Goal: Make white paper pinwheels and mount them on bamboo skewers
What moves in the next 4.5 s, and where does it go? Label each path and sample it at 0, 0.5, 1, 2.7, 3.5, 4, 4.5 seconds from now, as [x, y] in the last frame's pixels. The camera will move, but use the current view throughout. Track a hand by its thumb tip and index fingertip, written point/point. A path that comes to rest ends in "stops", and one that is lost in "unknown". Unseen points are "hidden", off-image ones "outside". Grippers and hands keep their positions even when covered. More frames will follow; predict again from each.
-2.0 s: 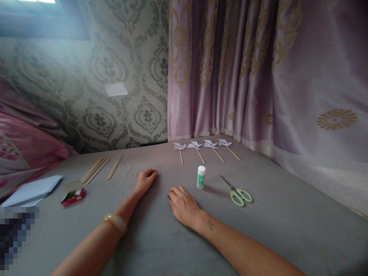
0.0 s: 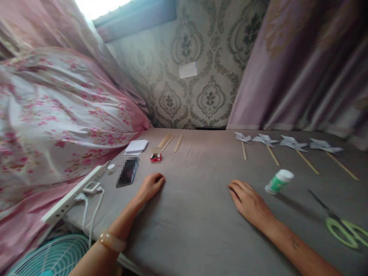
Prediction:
white paper square: hidden hidden hidden hidden hidden [148, 134] [212, 168]
small bunch of white paper sheets: hidden hidden hidden hidden hidden [149, 138] [208, 172]
left hand: [165, 178]/[165, 181] [169, 179]/[167, 179] [171, 178]/[168, 179] [143, 146]/[141, 145] [137, 146]/[138, 147] [141, 136]/[142, 137] [205, 166]/[202, 166]
right hand: [232, 190]/[226, 189] [331, 223]/[320, 224] [343, 229]/[353, 238] unknown

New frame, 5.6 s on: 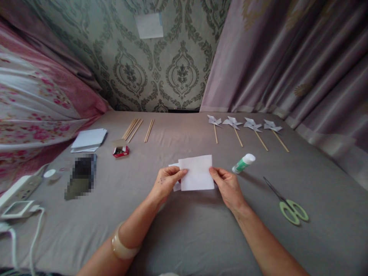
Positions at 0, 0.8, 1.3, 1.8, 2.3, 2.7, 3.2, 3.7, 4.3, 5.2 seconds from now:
white paper square: [196, 172] [208, 166] [197, 174] [196, 173] [190, 170] [182, 172] [185, 174] [185, 176] [186, 165] [79, 139]
small bunch of white paper sheets: [175, 176] [184, 173] [176, 166] [176, 172] [176, 172] [176, 172] [188, 173] [186, 175] [188, 168] [87, 141]
left hand: [190, 171]/[187, 178] [179, 166]/[176, 175] [192, 172]/[190, 180] [188, 170]/[181, 181] [184, 168]/[177, 180] [179, 169]/[172, 179] [179, 174]/[172, 176] [177, 175]/[172, 172] [173, 167]/[178, 165] [75, 141]/[73, 142]
right hand: [209, 168]/[206, 170] [217, 165]/[215, 168] [207, 170]/[206, 171] [203, 173]/[203, 172] [207, 169]/[207, 170] [205, 171]/[205, 173] [195, 178]/[195, 174] [192, 180]/[192, 181] [204, 170]/[199, 175] [191, 180]/[191, 182]

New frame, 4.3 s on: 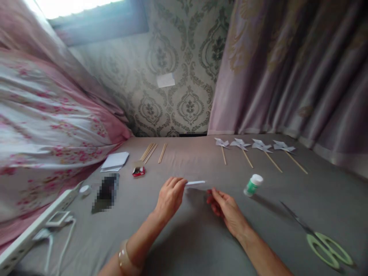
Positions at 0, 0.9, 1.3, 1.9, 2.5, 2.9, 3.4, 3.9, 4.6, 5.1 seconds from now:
green-handled scissors: [315, 236] [315, 236] [315, 236] [315, 236] [315, 236] [315, 236] [315, 236] [315, 236] [312, 234] [281, 221]
white paper square: [194, 183] [110, 160] [113, 161] [100, 154] [169, 159] [205, 171] [206, 173] [210, 175] [192, 170] [192, 171]
small bunch of white paper sheets: [194, 185] [116, 162] [119, 162] [117, 160] hidden hidden hidden hidden hidden hidden
left hand: [182, 185]/[187, 183] [107, 161]/[105, 163] [107, 161]/[102, 162] [98, 157]/[103, 160] [165, 161]/[166, 169] [194, 170]/[194, 179] [204, 182]/[198, 185] [212, 189]/[206, 190] [195, 180]/[192, 186] [194, 180]/[192, 186]
right hand: [211, 188]/[207, 194] [200, 199]/[201, 203] [199, 198]/[201, 203] [199, 196]/[201, 204] [196, 197]/[197, 202] [227, 180]/[213, 190] [217, 181]/[215, 187] [224, 187]/[220, 191] [314, 244]/[322, 248] unknown

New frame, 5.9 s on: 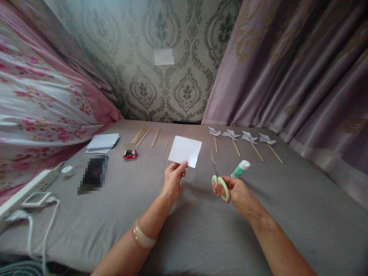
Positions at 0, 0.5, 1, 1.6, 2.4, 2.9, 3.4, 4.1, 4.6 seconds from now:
green-handled scissors: [217, 178] [199, 181] [199, 186] [199, 185] [198, 185] [198, 185] stops
white paper square: [185, 151] [183, 150] [187, 153] [187, 152] [187, 153] [187, 153] [186, 153] [188, 153] [192, 155]
right hand: [209, 186]/[213, 190] [196, 182]/[196, 194] [193, 191]/[199, 199] [192, 191]/[200, 198] [191, 191]/[199, 198] [190, 194]/[200, 197] [191, 189]/[200, 197] [192, 189]/[200, 198] [193, 187]/[201, 197]

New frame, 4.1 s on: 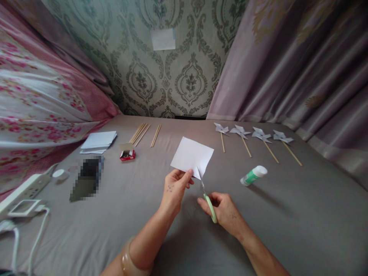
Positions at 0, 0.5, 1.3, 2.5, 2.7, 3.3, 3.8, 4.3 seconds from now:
green-handled scissors: [205, 195] [207, 194] [208, 193] [231, 184] [231, 184] [239, 182] [205, 201] [206, 198]
white paper square: [193, 157] [197, 159] [196, 159] [206, 183] [208, 179] [212, 169] [193, 157] [191, 157]
left hand: [195, 169]/[192, 177] [199, 172]/[195, 178] [200, 173]/[196, 179] [190, 178]/[193, 179] [193, 174]/[194, 175] [210, 183]/[207, 180] [196, 171]/[190, 176] [195, 170]/[190, 173]
right hand: [197, 200]/[207, 210] [199, 198]/[207, 209] [199, 199]/[211, 208] [216, 185]/[221, 192] [217, 185]/[218, 187] [224, 179]/[225, 188] [194, 208]/[205, 213] [196, 206]/[207, 212]

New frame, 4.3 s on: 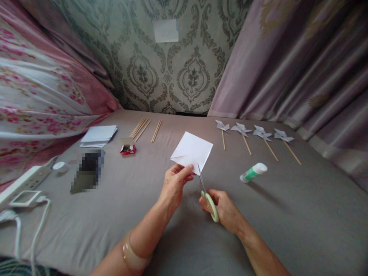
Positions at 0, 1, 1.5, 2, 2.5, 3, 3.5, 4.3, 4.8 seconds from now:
green-handled scissors: [206, 193] [205, 192] [205, 191] [206, 191] [208, 190] [208, 189] [208, 190] [207, 193] [233, 178]
white paper square: [192, 153] [192, 153] [192, 153] [192, 151] [199, 154] [198, 154] [198, 154] [190, 152] [202, 169]
left hand: [195, 165]/[191, 168] [196, 166]/[191, 170] [195, 166]/[190, 171] [195, 166]/[190, 172] [201, 169]/[195, 176] [200, 168]/[195, 176] [201, 169]/[195, 176] [193, 165]/[188, 170] [194, 176]/[195, 174]
right hand: [196, 200]/[206, 206] [194, 199]/[208, 206] [196, 195]/[209, 206] [197, 195]/[209, 206] [198, 196]/[210, 204] [198, 195]/[210, 204] [199, 194]/[210, 205] [198, 196]/[204, 204] [221, 177]/[220, 185]

